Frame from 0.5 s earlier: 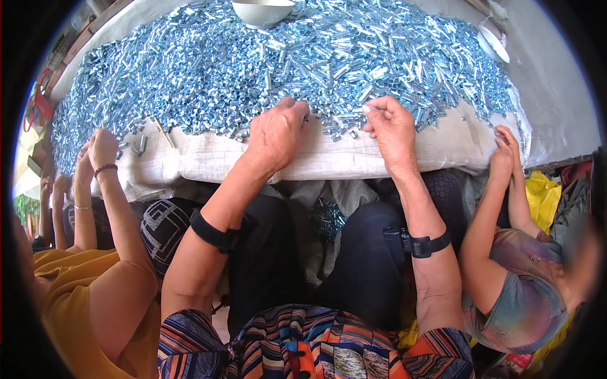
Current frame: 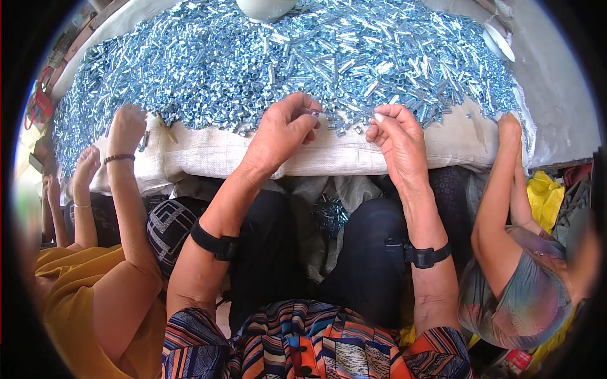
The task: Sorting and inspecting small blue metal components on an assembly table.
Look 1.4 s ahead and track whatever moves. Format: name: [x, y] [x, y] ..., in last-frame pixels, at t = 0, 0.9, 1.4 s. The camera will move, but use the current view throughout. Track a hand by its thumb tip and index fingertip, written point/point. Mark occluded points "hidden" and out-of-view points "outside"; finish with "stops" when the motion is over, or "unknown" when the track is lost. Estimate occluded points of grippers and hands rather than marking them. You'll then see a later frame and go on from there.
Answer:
small blue metal clip: [314, 114] [297, 119] [286, 131]
small cluster of blue metal components: hidden [318, 190] [323, 211]
left hand: [313, 116]/[316, 114] [281, 113]/[307, 118] [272, 123]/[306, 130]
right hand: [380, 115]/[378, 112] [335, 193]/[333, 190] [343, 217]/[344, 212]

